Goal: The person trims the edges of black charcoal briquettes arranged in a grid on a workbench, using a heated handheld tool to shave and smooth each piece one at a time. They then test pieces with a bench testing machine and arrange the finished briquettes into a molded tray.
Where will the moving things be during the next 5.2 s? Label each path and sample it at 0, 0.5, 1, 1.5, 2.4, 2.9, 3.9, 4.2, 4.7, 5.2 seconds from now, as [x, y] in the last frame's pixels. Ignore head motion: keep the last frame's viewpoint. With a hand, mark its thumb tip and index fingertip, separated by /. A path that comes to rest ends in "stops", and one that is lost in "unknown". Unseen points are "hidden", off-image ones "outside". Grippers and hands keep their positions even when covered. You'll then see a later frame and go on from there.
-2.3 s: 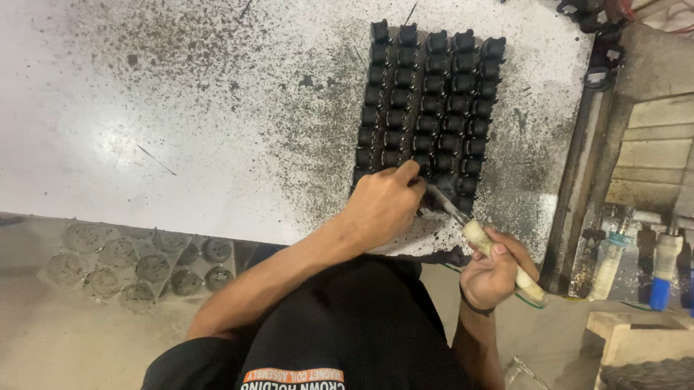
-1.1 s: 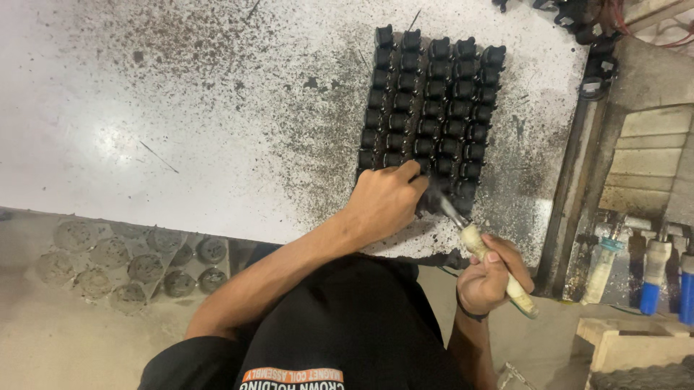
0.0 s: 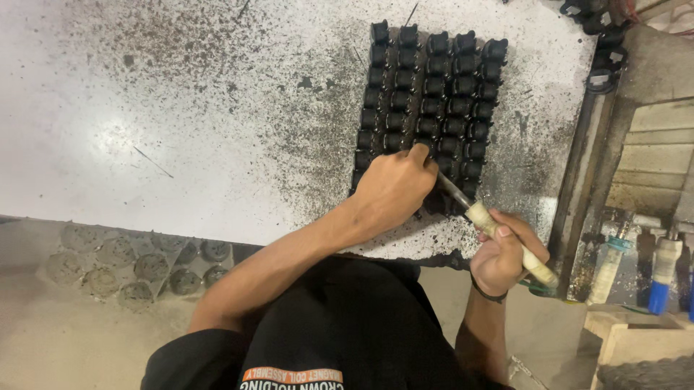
cream-handled soldering iron with green cord: [485, 221] [489, 220] [484, 223] [481, 220] [481, 202] [484, 200] [497, 188] [488, 184] stops
left hand: [417, 184]/[418, 173] [411, 174]/[416, 171] [412, 174]/[417, 169] [410, 177]/[417, 165] [414, 156]/[417, 153] [419, 158]/[420, 154] [444, 130]/[465, 120] [419, 127]/[435, 113] [420, 131]/[421, 130] [421, 134]/[422, 134]
right hand: [504, 231]/[498, 218] [515, 232]/[506, 221] [506, 235]/[498, 220] [497, 238]/[494, 221] [503, 214]/[496, 201] [505, 209]/[498, 196] [523, 202]/[521, 182] [510, 195]/[505, 180] stops

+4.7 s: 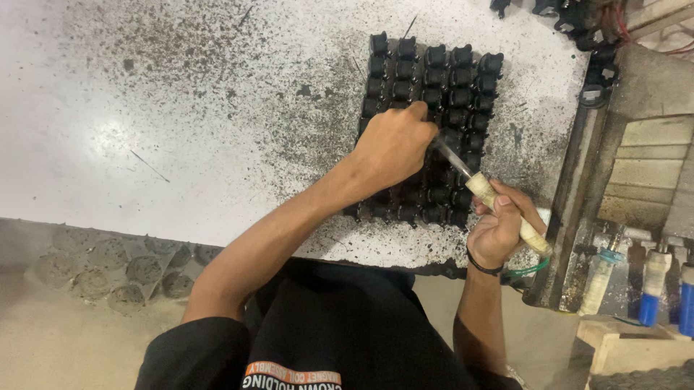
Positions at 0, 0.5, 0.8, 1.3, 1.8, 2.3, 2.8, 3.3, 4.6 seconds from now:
cream-handled soldering iron with green cord: [485, 192] [481, 192] [488, 192] [514, 185] [487, 172] [487, 171] [489, 170] [490, 171] [493, 145]
left hand: [417, 141]/[418, 140] [418, 144]/[418, 144] [415, 141]/[423, 140] [422, 144]/[432, 129] [417, 122]/[426, 113] [419, 120]/[425, 117] [421, 123]/[425, 125] [420, 118]/[421, 120] [426, 99]/[430, 95]
right hand: [506, 199]/[495, 186] [503, 201]/[495, 191] [509, 203]/[502, 189] [537, 198]/[532, 187] [510, 181]/[506, 173] [509, 179]/[502, 166] [512, 178]/[502, 166] [512, 179]/[504, 165] [515, 151]/[507, 139]

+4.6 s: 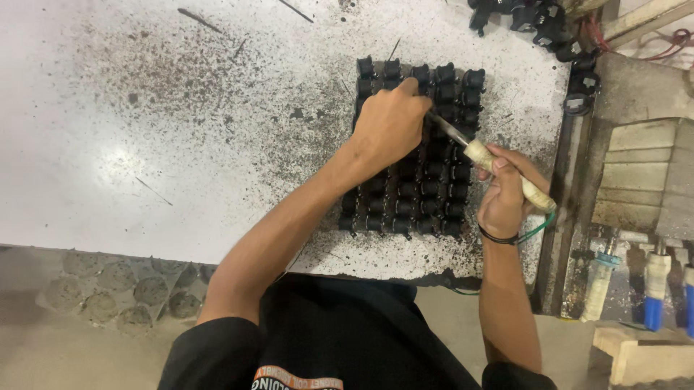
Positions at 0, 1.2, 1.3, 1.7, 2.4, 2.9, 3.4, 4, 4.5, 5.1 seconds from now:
cream-handled soldering iron with green cord: [481, 156] [484, 157] [485, 158] [492, 141] [483, 136] [485, 136] [486, 135] [495, 115] [483, 116] [485, 115]
thin silver solder wire: hidden hidden hidden hidden [317, 221] [321, 217] [319, 217] [326, 201] stops
left hand: [414, 115]/[418, 111] [412, 121]/[416, 112] [414, 123]/[419, 109] [465, 15]/outside [414, 93]/[421, 90] [414, 96]/[417, 97] [412, 95]/[416, 93] [500, 7]/outside [413, 78]/[413, 76] [414, 77]/[417, 76]
right hand: [503, 161]/[495, 149] [501, 166]/[495, 155] [508, 161]/[501, 151] [513, 143]/[506, 133] [502, 141]/[495, 129] [509, 138]/[498, 130] [507, 137]/[498, 128] [519, 119]/[513, 109] [501, 119]/[494, 107] [507, 116]/[497, 107]

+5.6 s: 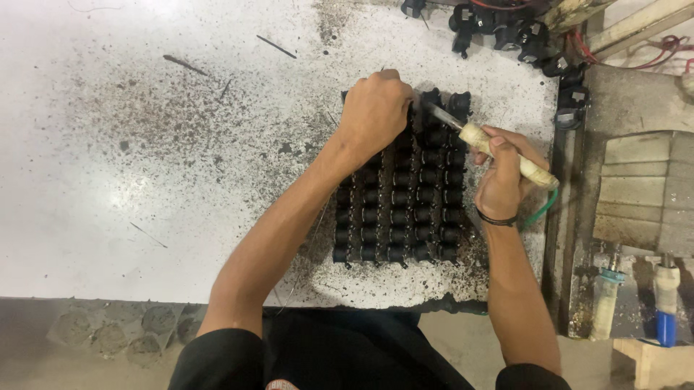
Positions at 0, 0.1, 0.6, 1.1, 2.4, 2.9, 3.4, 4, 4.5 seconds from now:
cream-handled soldering iron with green cord: [478, 139] [473, 140] [473, 139] [497, 134] [630, 282] stops
soldering iron with cream-wrapped blue handle: [666, 290] [666, 290] [666, 290] [666, 290] [669, 285] [602, 361] [491, 295] [663, 294] [653, 286]
blue-handled soldering iron with yellow cord: hidden hidden hidden outside outside outside outside outside [667, 352]
thin silver solder wire: [319, 225] [320, 223] [319, 220] [327, 217] [450, 350] [475, 366] [502, 335] [481, 347] [470, 345]
left hand: [401, 99]/[402, 102] [402, 100]/[400, 103] [403, 100]/[401, 101] [414, 89]/[409, 90] [453, 354]/[457, 350] [472, 370]/[473, 365] [494, 335]/[503, 333] [476, 346]/[484, 341] [479, 338]/[487, 336]
right hand: [501, 140]/[492, 133] [494, 140]/[482, 131] [490, 143]/[483, 132] [520, 138]/[514, 127] [659, 294]/[684, 293] [590, 371]/[617, 382] [489, 315]/[517, 317] [663, 315]/[684, 319] [657, 361]/[683, 375]

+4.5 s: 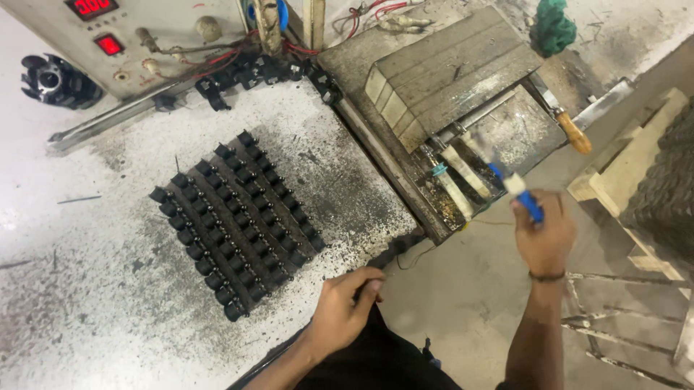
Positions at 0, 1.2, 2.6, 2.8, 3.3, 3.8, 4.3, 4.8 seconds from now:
blue-handled soldering iron with yellow cord: [516, 187] [311, 112] [302, 144] [303, 143] [305, 141] [302, 142] [316, 141] [307, 149]
thin silver solder wire: [376, 295] hidden [201, 275] [201, 275] [207, 275] [207, 276] [200, 271] [217, 279]
left hand: [377, 284]/[384, 278] [85, 93]/[115, 80] [220, 158]/[222, 148] [221, 156]/[224, 148] [221, 156]/[225, 149] [221, 152]/[221, 150] [216, 153]/[215, 150] [230, 165]/[232, 163]
right hand: [510, 199]/[528, 195] [327, 108]/[308, 99] [298, 135]/[293, 132] [301, 133]/[296, 131] [301, 132]/[296, 130] [300, 133]/[295, 130] [312, 131]/[307, 130] [304, 139]/[300, 138]

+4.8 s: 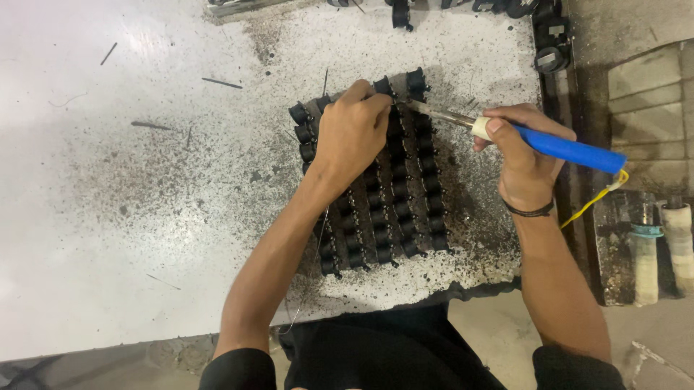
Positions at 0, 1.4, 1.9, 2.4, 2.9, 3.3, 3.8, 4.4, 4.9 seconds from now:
blue-handled soldering iron with yellow cord: [485, 128] [485, 127] [481, 127] [485, 126] [482, 128] [484, 128] [488, 155] [493, 146] [493, 148]
thin silver solder wire: [322, 227] [323, 232] [325, 230] [323, 228] [323, 230] [323, 230] [326, 244] stops
left hand: [383, 108]/[385, 106] [384, 115]/[390, 108] [386, 111]/[385, 107] [386, 107]/[387, 103] [383, 110]/[387, 105] [381, 110]/[385, 105] [384, 134]/[391, 121] [391, 131]/[392, 129] [388, 134]/[393, 129]
right hand: [497, 123]/[489, 114] [502, 120]/[492, 113] [494, 124]/[487, 114] [497, 120]/[490, 112] [491, 123]/[485, 115] [492, 124]/[486, 115] [495, 152]/[492, 146] [509, 141]/[498, 134] [512, 142]/[501, 138]

